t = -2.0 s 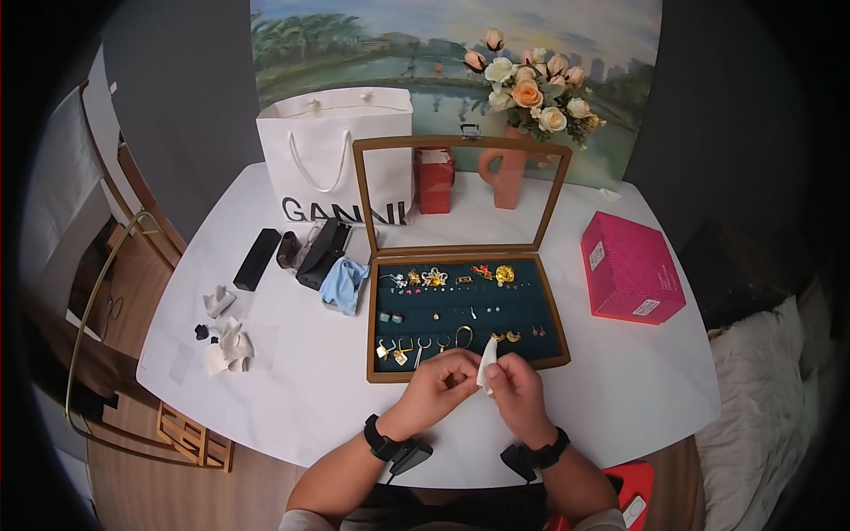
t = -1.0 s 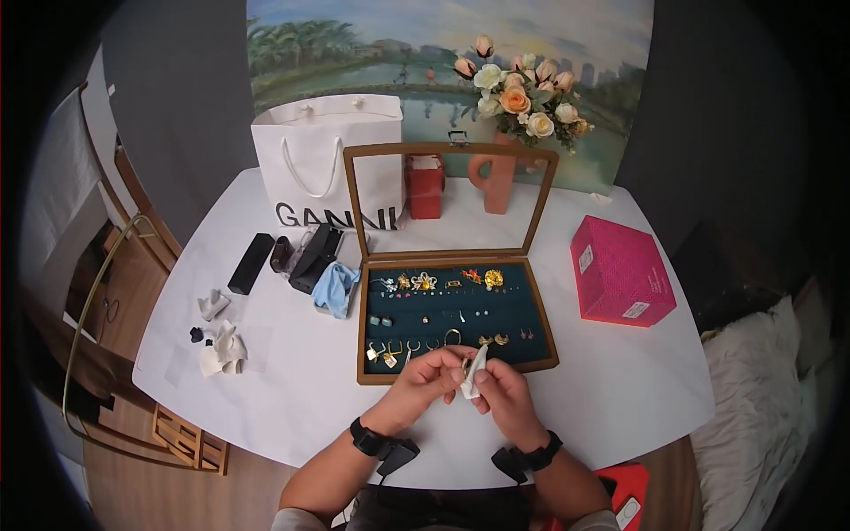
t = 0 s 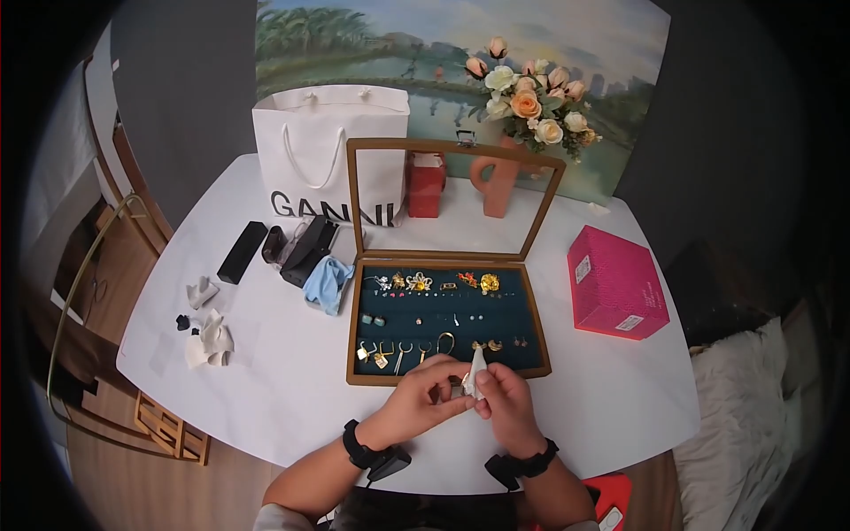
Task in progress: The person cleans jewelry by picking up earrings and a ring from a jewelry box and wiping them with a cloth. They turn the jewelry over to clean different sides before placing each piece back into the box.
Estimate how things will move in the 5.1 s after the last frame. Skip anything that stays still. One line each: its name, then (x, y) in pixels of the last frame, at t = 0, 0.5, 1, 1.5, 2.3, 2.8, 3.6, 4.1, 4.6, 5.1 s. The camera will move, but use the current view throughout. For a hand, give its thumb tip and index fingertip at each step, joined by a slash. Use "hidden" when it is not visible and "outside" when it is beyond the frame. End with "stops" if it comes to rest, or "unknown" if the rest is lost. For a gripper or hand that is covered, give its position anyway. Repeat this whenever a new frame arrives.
white cleaning cloth: (475, 372) (472, 375) (475, 372) (474, 374) (480, 369) (482, 372) (524, 351) (548, 342) stops
gold hoop earring: (465, 381) (463, 377) hidden hidden (470, 383) (467, 386) (392, 344) hidden hidden hidden
left hand: (471, 401)/(477, 370) (469, 396)/(471, 370) (469, 395)/(475, 371) (466, 390)/(473, 367) (469, 394)/(477, 369) (468, 402)/(473, 376) (404, 355)/(405, 345) (458, 343)/(455, 337) (479, 334)/(473, 333) (482, 357)/(480, 353)
right hand: (481, 373)/(474, 385) (482, 377)/(470, 390) (479, 376)/(472, 385) (478, 383)/(472, 389) (472, 384)/(470, 378) (478, 378)/(470, 378) (521, 355)/(514, 359) (548, 342)/(537, 346) (551, 339)/(540, 351) (546, 343)/(537, 356)

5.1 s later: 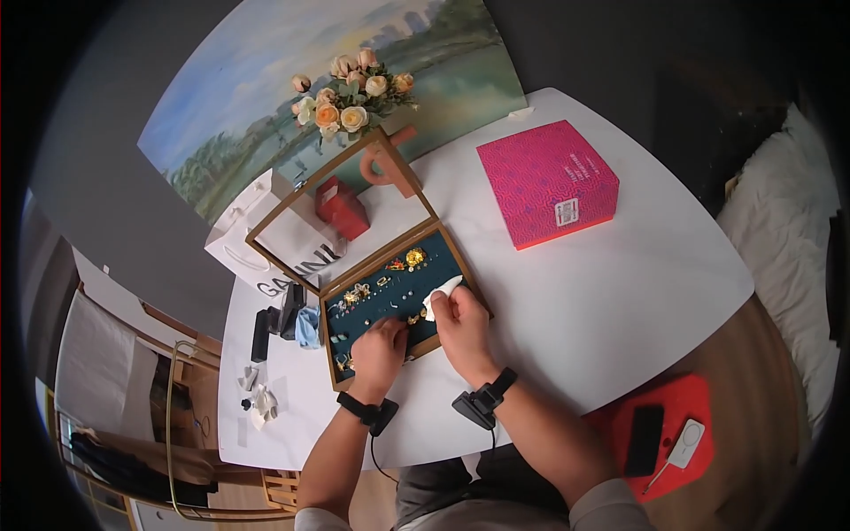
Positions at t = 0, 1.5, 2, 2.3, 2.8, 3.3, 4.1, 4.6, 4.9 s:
white cleaning cloth: (440, 295) (452, 286) (471, 292) (471, 295) (471, 295) (471, 295) (471, 297) (485, 328) (480, 338)
gold hoop earring: (387, 331) (387, 331) (387, 331) hidden hidden hidden (391, 384) (393, 387) (388, 393)
left hand: (403, 330)/(403, 328) (381, 346)/(377, 340) (371, 348)/(365, 340) (374, 347)/(364, 326) (371, 342)/(363, 333) (345, 340)/(340, 342) (363, 384)/(374, 392) (363, 386)/(372, 392) (359, 391)/(368, 396)
right hand: (435, 294)/(440, 309) (448, 290)/(446, 291) (467, 294)/(472, 302) (467, 296)/(475, 306) (468, 296)/(471, 304) (469, 297)/(479, 309) (470, 300)/(481, 310) (484, 332)/(492, 342) (479, 337)/(489, 350)

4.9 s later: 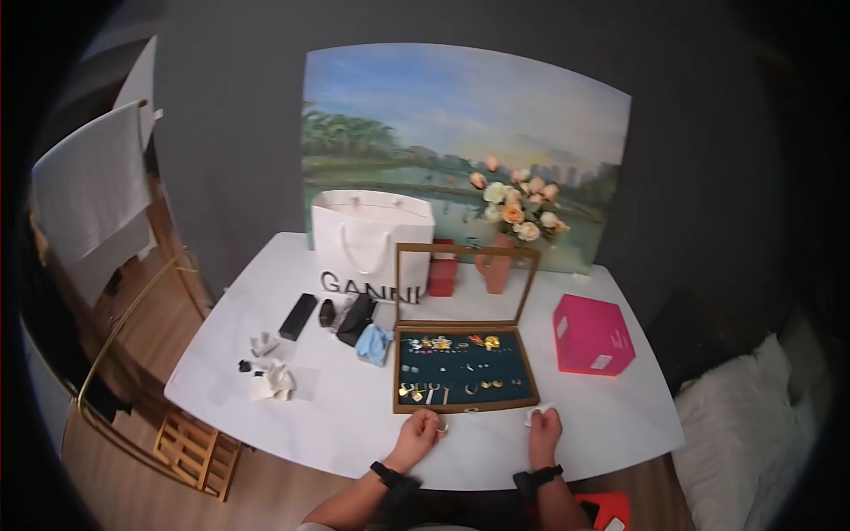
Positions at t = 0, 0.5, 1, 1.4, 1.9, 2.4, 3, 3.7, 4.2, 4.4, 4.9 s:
white cleaning cloth: (537, 413) (519, 426) (478, 421) (441, 418) (442, 424) (442, 418) (439, 430) (437, 437) (441, 427) stops
right hand: (536, 412)/(538, 422) (518, 428)/(522, 438) (476, 427)/(483, 426) (436, 424)/(447, 404) (449, 422)/(446, 408) (439, 418)/(445, 415) (441, 419)/(444, 424) stops

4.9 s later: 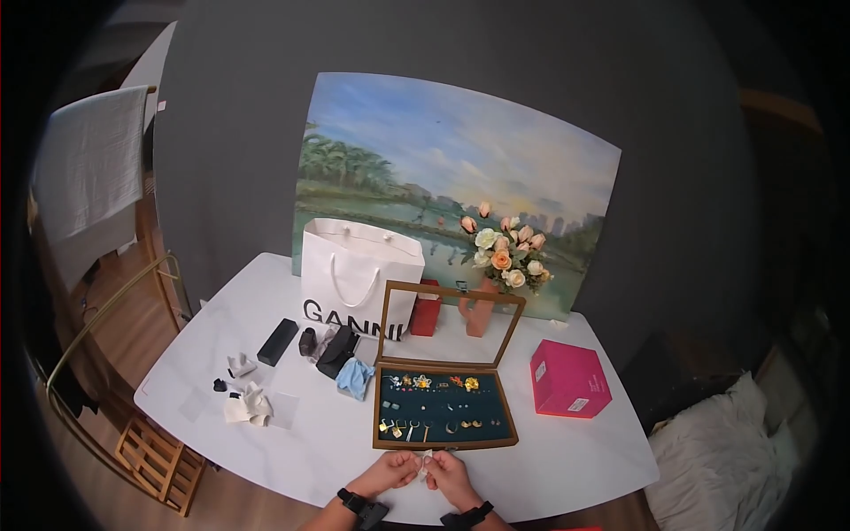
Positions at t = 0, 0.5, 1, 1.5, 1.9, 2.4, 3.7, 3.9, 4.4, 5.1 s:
left hand: (420, 459)/(419, 472) (417, 458)/(419, 467) (419, 462)/(416, 476) (421, 463)/(421, 469) (419, 464)/(420, 466) (416, 454)/(416, 469) (424, 462)/(428, 454) (425, 461)/(426, 454) stops

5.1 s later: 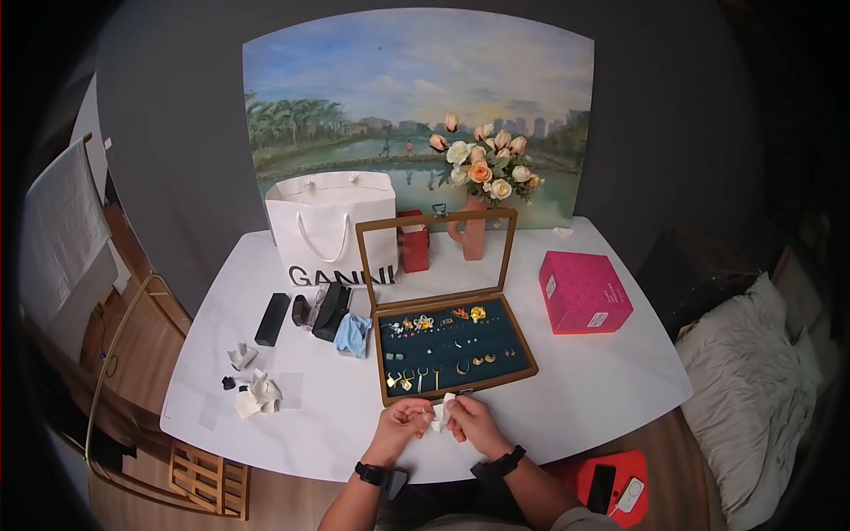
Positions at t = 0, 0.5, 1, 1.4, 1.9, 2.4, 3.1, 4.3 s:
right hand: (450, 404)/(449, 416) (440, 413)/(438, 423) stops

